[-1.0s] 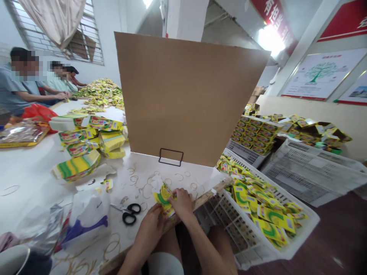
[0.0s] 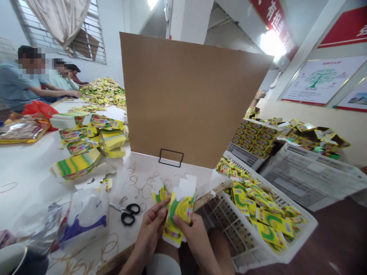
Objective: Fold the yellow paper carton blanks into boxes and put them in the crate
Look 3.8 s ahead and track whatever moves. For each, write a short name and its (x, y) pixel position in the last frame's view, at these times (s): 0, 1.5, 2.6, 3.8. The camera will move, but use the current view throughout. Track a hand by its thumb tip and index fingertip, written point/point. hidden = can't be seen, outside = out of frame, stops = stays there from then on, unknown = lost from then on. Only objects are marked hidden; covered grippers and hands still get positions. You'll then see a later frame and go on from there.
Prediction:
yellow paper carton: (178, 215) (176, 224) (182, 239) (260, 190)
left hand: (168, 210)/(171, 201) (175, 214)/(170, 202) (181, 226)/(181, 210) (166, 218)/(167, 211)
right hand: (174, 216)/(172, 215) (183, 215)/(183, 217) (197, 215)/(191, 208) (173, 201)/(174, 197)

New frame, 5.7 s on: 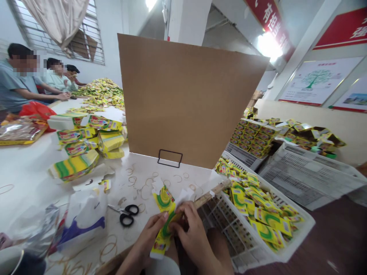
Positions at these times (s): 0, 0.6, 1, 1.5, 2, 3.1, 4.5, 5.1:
yellow paper carton: (166, 231) (174, 225) (179, 225) (180, 224) (180, 221) (185, 238) hidden hidden
right hand: (177, 225)/(175, 216) (180, 216)/(177, 216) (182, 215)/(184, 215) (188, 215)/(192, 205) (189, 217)/(190, 203) (190, 224)/(186, 209) (171, 205)/(173, 199) (177, 199)/(179, 196)

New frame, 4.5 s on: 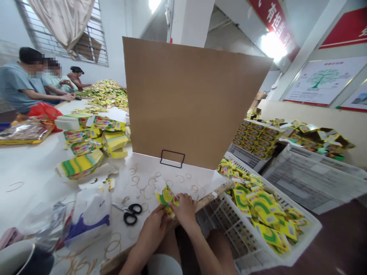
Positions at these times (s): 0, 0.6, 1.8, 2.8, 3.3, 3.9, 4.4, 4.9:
yellow paper carton: (167, 199) (171, 202) (169, 216) (176, 209) (173, 217) (175, 228) stops
left hand: (168, 218)/(171, 215) (162, 205)/(166, 203) (166, 205)/(167, 191) (140, 189)/(137, 187) (165, 207)/(169, 199) (174, 214)/(179, 205) (175, 213)/(184, 221) (178, 214)/(181, 208)
right hand: (173, 205)/(176, 199) (180, 199)/(181, 196) (172, 216)/(170, 217) (183, 211)/(183, 205) (182, 214)/(180, 211) (178, 222)/(174, 218) (186, 228)/(185, 210) (182, 225)/(192, 200)

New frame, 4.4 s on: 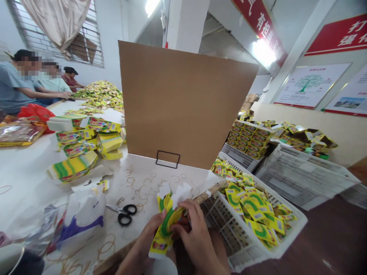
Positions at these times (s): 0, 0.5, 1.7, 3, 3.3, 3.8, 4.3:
yellow paper carton: (168, 228) (169, 227) (182, 240) (238, 179) hidden hidden hidden
yellow paper carton: (164, 202) (164, 202) (164, 202) (166, 206) (162, 211) (174, 231) (182, 243)
left hand: (168, 210)/(177, 218) (172, 211)/(175, 206) (182, 231)/(181, 207) (165, 222)/(165, 209) (163, 209)/(155, 200) (175, 222)/(179, 221) (181, 224)/(184, 230)
right hand: (180, 225)/(179, 208) (176, 222)/(186, 198) (192, 218)/(190, 205) (188, 201)/(190, 195) (172, 211)/(172, 198) (182, 226)/(178, 215) (190, 222)/(190, 211)

